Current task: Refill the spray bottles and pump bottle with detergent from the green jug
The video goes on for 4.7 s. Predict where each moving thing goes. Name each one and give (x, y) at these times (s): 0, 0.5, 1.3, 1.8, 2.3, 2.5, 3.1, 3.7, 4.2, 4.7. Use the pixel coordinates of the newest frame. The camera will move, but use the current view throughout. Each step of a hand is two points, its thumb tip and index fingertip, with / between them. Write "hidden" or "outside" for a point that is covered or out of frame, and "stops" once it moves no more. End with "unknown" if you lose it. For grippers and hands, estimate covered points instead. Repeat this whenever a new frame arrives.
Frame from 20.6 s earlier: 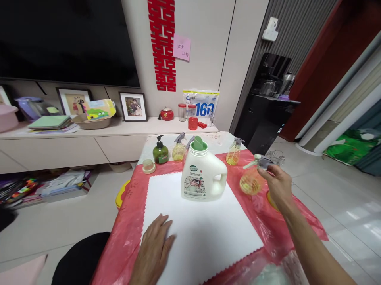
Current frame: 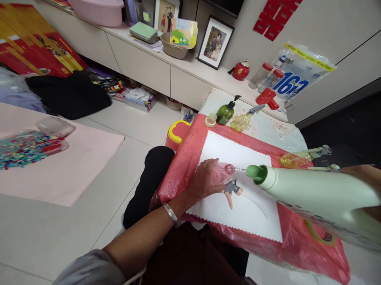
pink spray bottle body: (223, 175) (223, 175) (218, 172) (216, 172) (217, 172) (217, 171) (217, 171) (216, 174) stops
grey and pink spray head: (232, 188) (232, 188) (232, 188) (232, 188) (232, 188) (230, 189) outside (242, 166) (238, 168) (235, 167)
pale green detergent jug: hidden hidden (309, 173) (275, 160) (274, 165) stops
left hand: (225, 188)/(219, 161) (225, 187)/(219, 161) (221, 184)/(216, 159) (218, 181)/(215, 159) (218, 181)/(214, 159) (217, 181)/(214, 159) (218, 183)/(214, 159) (219, 181)/(215, 159) (221, 180)/(214, 159) (217, 183)/(216, 161)

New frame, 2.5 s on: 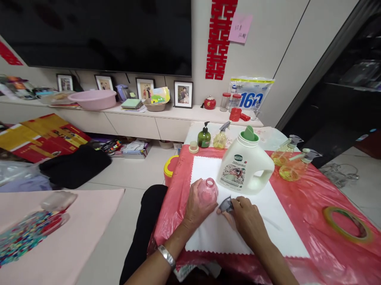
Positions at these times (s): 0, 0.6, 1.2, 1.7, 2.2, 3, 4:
grey and pink spray head: (226, 206) (293, 167) (215, 176) (215, 180) (214, 180) (210, 180) (207, 177)
left hand: (212, 201)/(201, 180) (213, 203)/(201, 180) (214, 201)/(202, 179) (215, 200)/(201, 180) (211, 203)/(204, 181) (204, 187)/(206, 179) unknown
right hand: (235, 209)/(231, 207) (265, 168)/(268, 155) (209, 182)/(207, 174) (207, 183)/(206, 177) (210, 184)/(207, 178) (211, 184)/(205, 177) (207, 184)/(208, 178)

